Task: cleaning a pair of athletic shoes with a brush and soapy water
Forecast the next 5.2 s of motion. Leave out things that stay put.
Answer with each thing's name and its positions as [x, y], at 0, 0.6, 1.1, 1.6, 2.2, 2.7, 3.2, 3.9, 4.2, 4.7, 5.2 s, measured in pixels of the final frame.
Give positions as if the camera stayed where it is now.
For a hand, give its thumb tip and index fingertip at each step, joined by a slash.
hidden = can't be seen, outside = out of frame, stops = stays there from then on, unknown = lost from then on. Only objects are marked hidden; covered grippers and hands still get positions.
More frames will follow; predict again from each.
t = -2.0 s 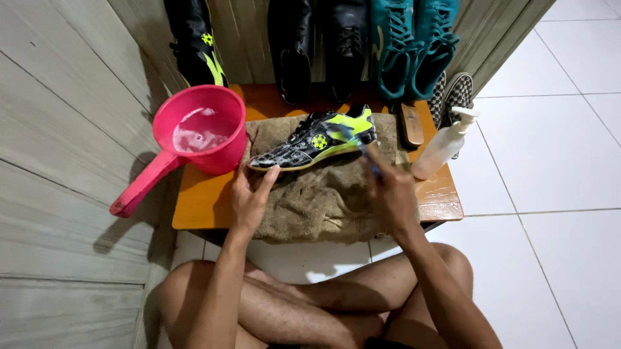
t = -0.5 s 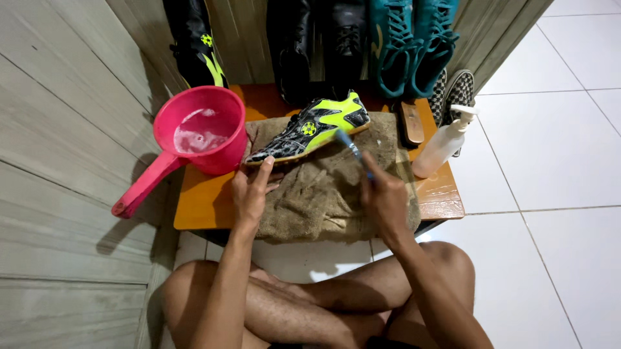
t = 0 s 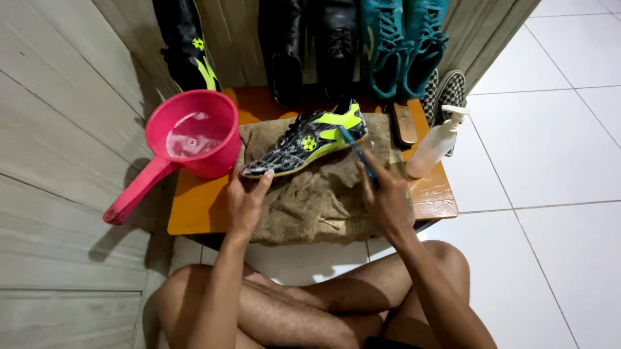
blue toothbrush: [358, 152] [356, 150] [320, 172] [319, 173] [307, 178] [304, 177] [328, 164] [324, 169] [338, 147] [348, 145] [330, 166]
left hand: [275, 168]/[253, 163] [283, 178]/[263, 164] [285, 180]/[264, 162] [286, 181]/[266, 161] [283, 186]/[262, 162] [284, 185]/[263, 161] [278, 178]/[261, 159] [272, 177]/[257, 162] [273, 175]/[261, 165] [275, 173]/[264, 165] [273, 168]/[263, 163]
right hand: [359, 168]/[362, 153] [352, 171]/[351, 154] [328, 189]/[325, 174] [330, 185]/[325, 169] [317, 195]/[311, 177] [311, 196]/[305, 178] [330, 188]/[325, 171] [334, 182]/[332, 169] [344, 164]/[340, 149] [343, 164]/[341, 148] [346, 175]/[341, 161]

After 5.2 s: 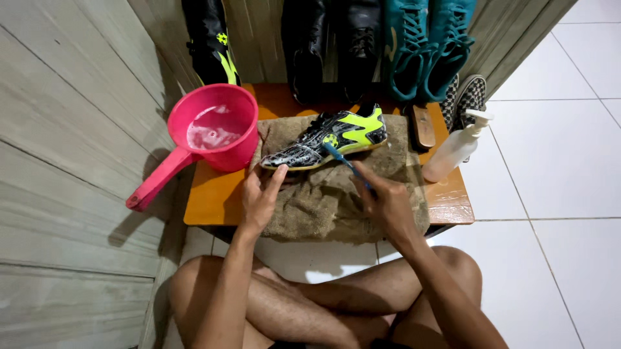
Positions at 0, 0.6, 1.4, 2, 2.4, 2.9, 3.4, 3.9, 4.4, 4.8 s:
black and neon yellow athletic shoe: [328, 139] [327, 138] [328, 139] [327, 138] [326, 138] [327, 135] [326, 134] [324, 130] stops
blue toothbrush: [348, 165] [371, 144] [396, 125] [394, 137] [398, 143] [397, 144] [366, 145] [385, 145] [365, 148] [360, 148]
left hand: [291, 164]/[280, 159] [287, 165]/[278, 159] [289, 168]/[277, 161] [285, 166]/[275, 158] [285, 163]/[274, 157] [283, 162]/[274, 157] [284, 161]/[275, 156] [282, 155]/[277, 158] stops
right hand: [364, 175]/[359, 161] [374, 163]/[374, 143] [391, 135]/[393, 124] [389, 147]/[389, 137] [397, 152]/[399, 143] [393, 156]/[388, 160] [374, 159]/[373, 145] [385, 160]/[384, 148] [360, 168]/[362, 155] [364, 165]/[363, 154]

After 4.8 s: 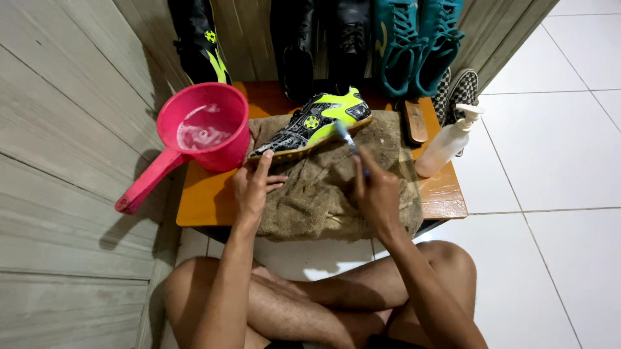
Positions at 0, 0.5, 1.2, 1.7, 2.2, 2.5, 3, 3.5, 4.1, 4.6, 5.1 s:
black and neon yellow athletic shoe: [311, 124] [314, 129] [318, 133] [318, 136] [319, 141] [321, 145] [327, 150] stops
blue toothbrush: [351, 144] [371, 137] [382, 131] [334, 156] [346, 142] [330, 160] [307, 168] [288, 172] [303, 184] [304, 186] [306, 193]
left hand: [270, 154]/[266, 158] [274, 155]/[269, 157] [276, 161]/[266, 156] [286, 166]/[273, 156] [286, 171]/[273, 153] [288, 178]/[268, 152] [276, 182]/[265, 152] [266, 184]/[268, 152] [262, 179]/[265, 156] stops
right hand: [356, 162]/[355, 151] [367, 154]/[363, 143] [376, 148]/[375, 138] [343, 166]/[339, 157] [346, 157]/[344, 144] [331, 171]/[330, 163] [306, 184]/[309, 175] [287, 191]/[289, 185] [314, 192]/[312, 182] [309, 202]/[306, 186] [321, 206]/[316, 190]

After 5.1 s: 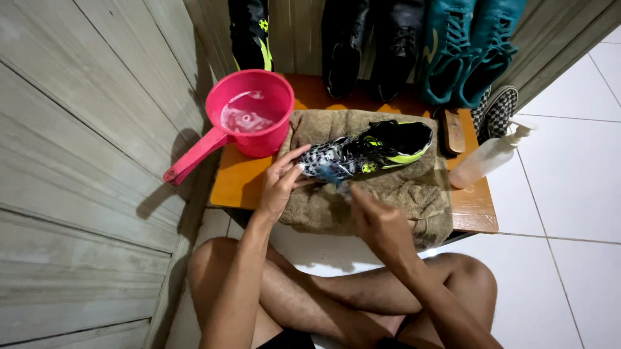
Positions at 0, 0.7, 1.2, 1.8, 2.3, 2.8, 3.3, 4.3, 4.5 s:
black and neon yellow athletic shoe: [365, 151] [364, 152] [364, 151] [364, 150] [366, 151] [366, 137] [364, 129] [363, 123] [362, 122]
blue toothbrush: [343, 188] [377, 178] [377, 181] [397, 171] [383, 177] [389, 165] [384, 145] [371, 159] [377, 153]
left hand: [300, 169]/[307, 147] [297, 168]/[302, 149] [295, 168]/[299, 149] [297, 168]/[301, 149] [327, 180]/[317, 144] [333, 176]/[314, 142] [330, 157]/[311, 138] [324, 145]/[306, 141] [324, 143]/[306, 142]
right hand: [356, 203]/[353, 186] [378, 197]/[377, 183] [381, 201]/[379, 186] [396, 190]/[399, 175] [388, 194]/[391, 182] [398, 177]/[399, 167] [378, 163]/[376, 153] [372, 176]/[371, 164] [385, 166]/[384, 153]

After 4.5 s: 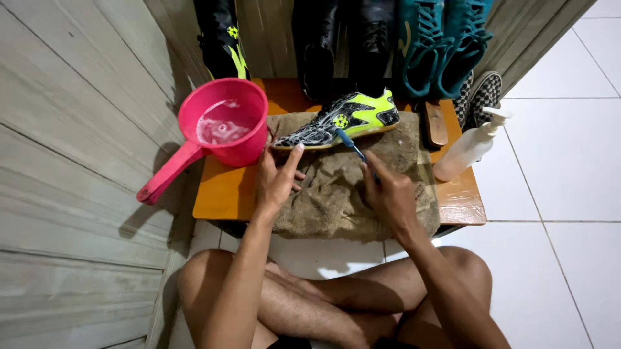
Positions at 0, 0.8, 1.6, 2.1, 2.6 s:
black and neon yellow athletic shoe: [340, 122] [341, 133] stops
blue toothbrush: [357, 152] [379, 130] [414, 117] [412, 127] [410, 135]
left hand: [302, 147]/[286, 146] [308, 161]/[287, 149] [310, 167]/[290, 148] [306, 163]/[287, 147] [307, 160]/[287, 145]
right hand: [366, 165]/[364, 152] [380, 142]/[376, 134] [412, 127]/[412, 119] [411, 137]/[408, 129] [411, 143]/[409, 136]

